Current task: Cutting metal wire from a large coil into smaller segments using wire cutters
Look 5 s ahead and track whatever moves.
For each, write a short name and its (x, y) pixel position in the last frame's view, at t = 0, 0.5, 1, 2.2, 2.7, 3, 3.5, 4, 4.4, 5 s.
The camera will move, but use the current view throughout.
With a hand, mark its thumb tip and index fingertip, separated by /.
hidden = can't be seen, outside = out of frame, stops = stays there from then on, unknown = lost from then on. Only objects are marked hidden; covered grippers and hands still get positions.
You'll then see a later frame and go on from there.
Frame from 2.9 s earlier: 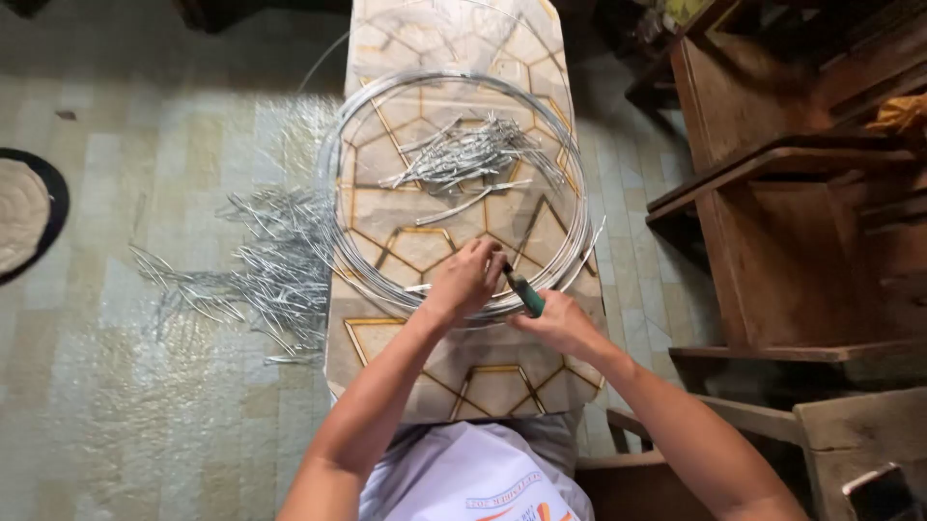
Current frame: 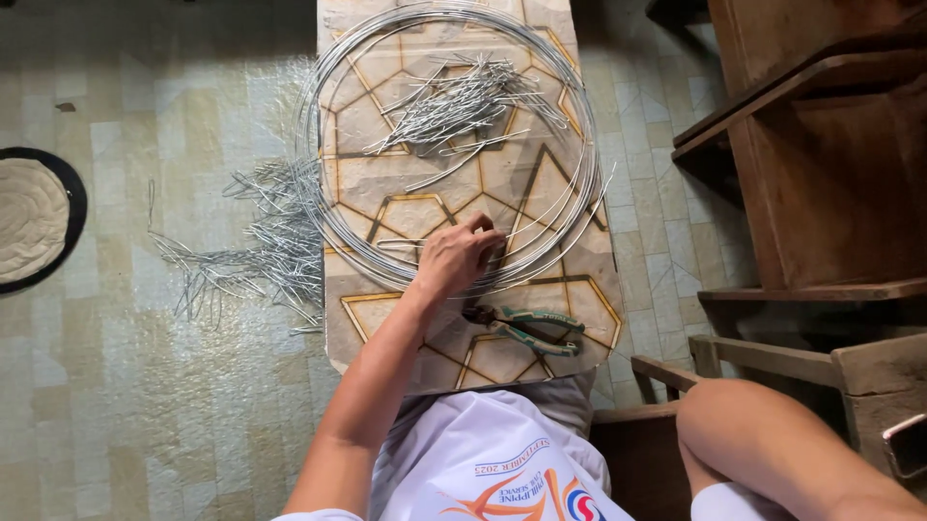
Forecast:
large coil of silver wire: (452, 149) (452, 149) (452, 149) (452, 149) (452, 149) (452, 149) (454, 153) (451, 153) (452, 155) (483, 143)
short silver wire piece: hidden hidden hidden hidden (451, 183) (445, 186) (522, 230) (507, 225) (496, 221) (477, 215)
left hand: (493, 249)/(498, 246) (493, 252)/(500, 251) (490, 249)/(502, 238) (529, 154)/(528, 131) (436, 195)/(429, 191) (434, 204)/(437, 198) (505, 244)/(497, 245) (496, 242)/(502, 234) (499, 239)/(505, 236) (463, 222)/(461, 221)

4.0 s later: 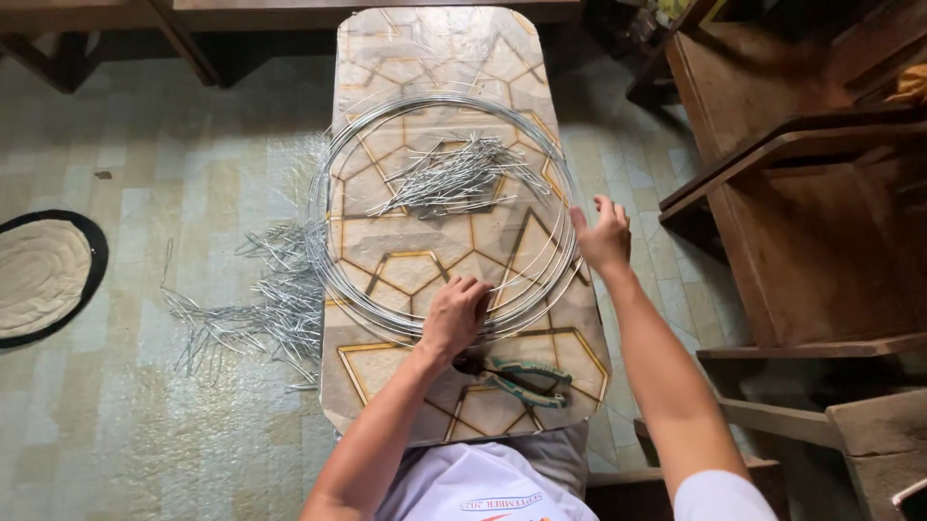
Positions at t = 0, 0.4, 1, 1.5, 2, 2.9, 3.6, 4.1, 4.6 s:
large coil of silver wire: (446, 220) (447, 222) (476, 211) (485, 222) (493, 222) (481, 225) stops
short silver wire piece: (498, 284) (487, 280) (469, 275) (443, 271) (452, 271) (465, 267) hidden hidden (454, 246)
left hand: (488, 299)/(493, 292) (490, 297)/(495, 294) (457, 281)/(455, 280) (438, 272)/(436, 275) (440, 269)/(441, 272) (445, 272)/(453, 264) (433, 253)/(429, 240) (438, 263)/(433, 252) (425, 257)/(423, 249)
right hand: (570, 209)/(594, 200) (561, 194)/(574, 192) (595, 248)/(600, 256) (575, 296)/(621, 270) (603, 234)/(604, 240) (507, 251)/(497, 253) (522, 250)/(518, 253) stops

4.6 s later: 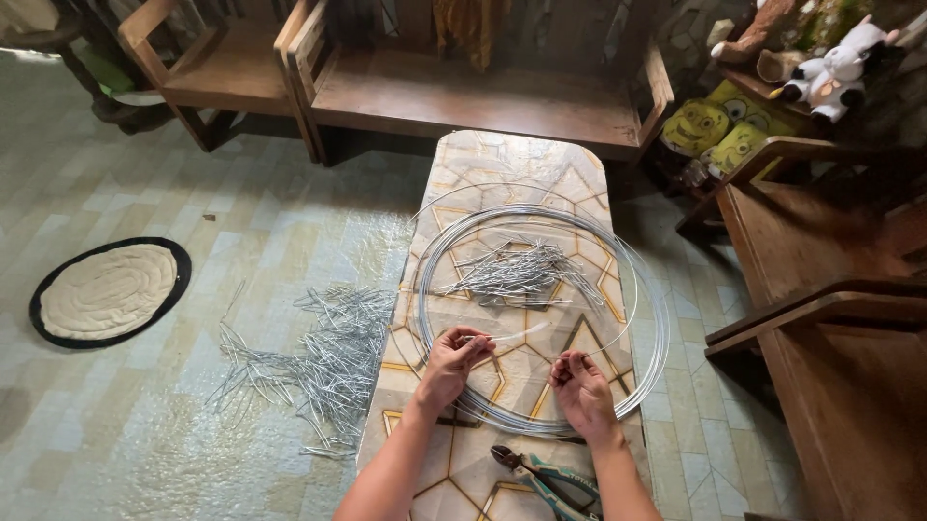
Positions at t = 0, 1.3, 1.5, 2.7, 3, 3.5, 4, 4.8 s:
short silver wire piece: (510, 337) (505, 346) (507, 348) (515, 359) stops
left hand: (481, 342)/(480, 335) (481, 342)/(481, 337) (485, 345)/(484, 334) (497, 360)/(502, 347) (497, 359)/(501, 347) (496, 356)/(496, 345) stops
right hand: (575, 357)/(567, 357) (580, 355)/(570, 350) (579, 354)/(569, 343) (558, 359)/(559, 342) stops

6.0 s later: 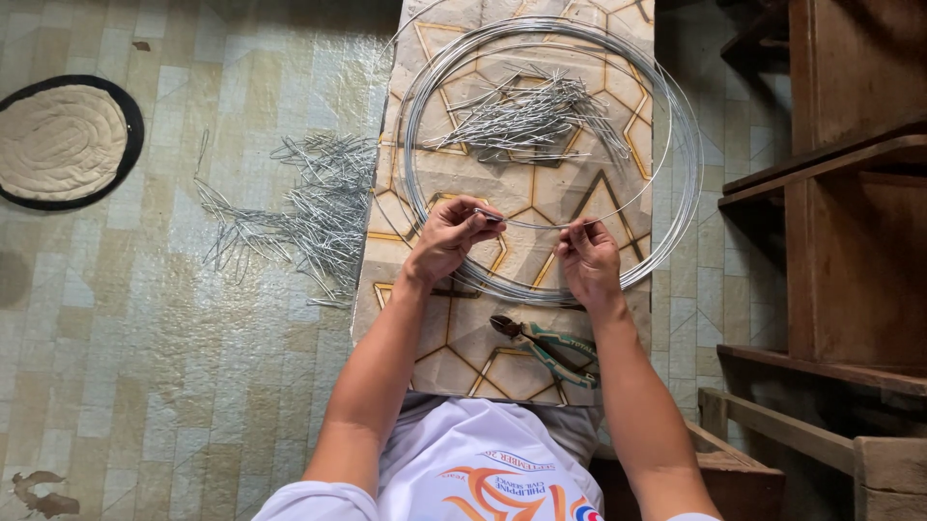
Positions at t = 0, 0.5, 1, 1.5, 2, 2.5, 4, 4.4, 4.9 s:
left hand: (484, 217)/(488, 207) (487, 220)/(491, 208) (487, 218)/(494, 209) (491, 213)/(497, 205) (497, 218)/(494, 190) (546, 236)/(544, 225) (517, 241)/(529, 234) (515, 247)/(525, 233) (520, 241)/(523, 236)
right hand: (578, 222)/(575, 224) (573, 224)/(575, 226) (574, 223)/(576, 225) (574, 223)/(575, 224) (571, 222)/(572, 225) (566, 221)/(566, 224) (560, 232)/(566, 223) (556, 237)/(558, 231) (554, 237)/(557, 233)

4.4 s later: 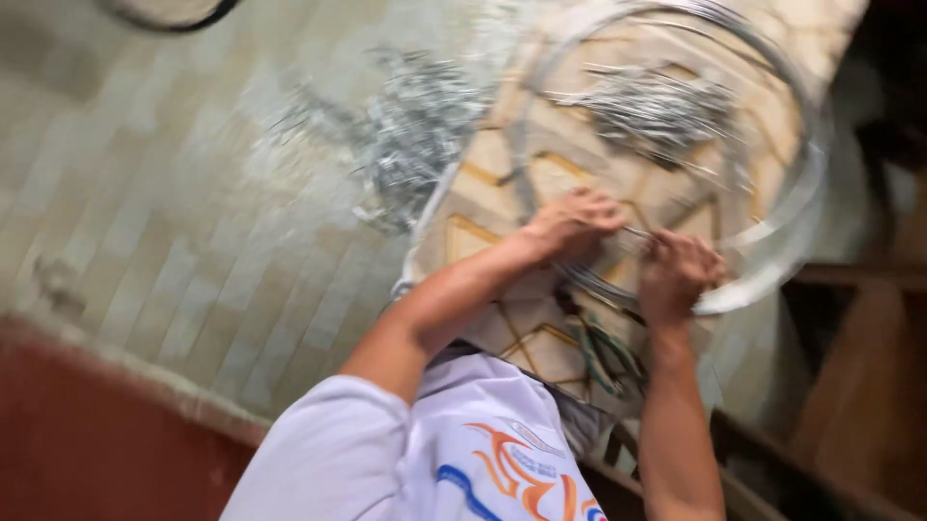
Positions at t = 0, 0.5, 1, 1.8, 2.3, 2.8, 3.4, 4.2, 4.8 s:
left hand: (599, 235)/(618, 225) (612, 230)/(618, 226) (612, 234)/(621, 229) (606, 171)/(602, 167) (605, 186)/(617, 178) (605, 188)/(617, 186) (605, 186)/(613, 189) (607, 182)/(611, 186) (598, 181)/(602, 183)

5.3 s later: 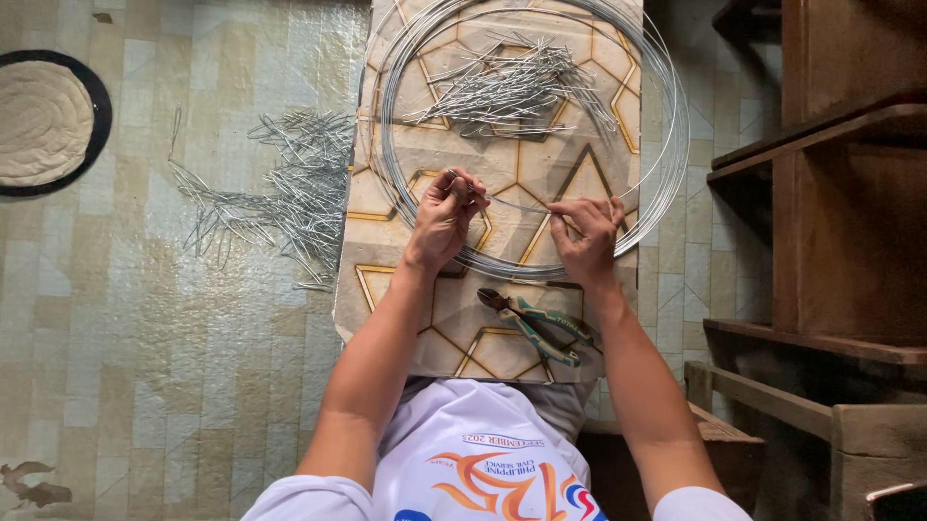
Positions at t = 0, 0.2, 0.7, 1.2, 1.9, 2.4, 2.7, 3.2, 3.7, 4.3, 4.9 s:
short silver wire piece: (505, 203) (505, 202) (506, 203) (506, 204) (507, 204) (518, 206) (507, 201) (488, 192) (469, 183) hidden hidden
left hand: (461, 178)/(468, 179) (460, 178)/(467, 178) (460, 178)/(467, 179) (464, 179)/(469, 179) (476, 185)/(485, 187) (494, 197)/(506, 198) (543, 226)/(560, 221) (592, 258)/(606, 246) (452, 145)/(442, 137) (549, 212)/(548, 201) (535, 209)/(539, 210)
right hand: (551, 215)/(548, 207) (552, 214)/(548, 207) (550, 214)/(547, 210) (548, 214)/(545, 211) (547, 212)/(544, 208) (547, 210)/(543, 208) (549, 208)/(545, 206) (551, 214)/(548, 210) (552, 206)/(551, 205) (549, 211)/(550, 206) (560, 205)/(619, 197)

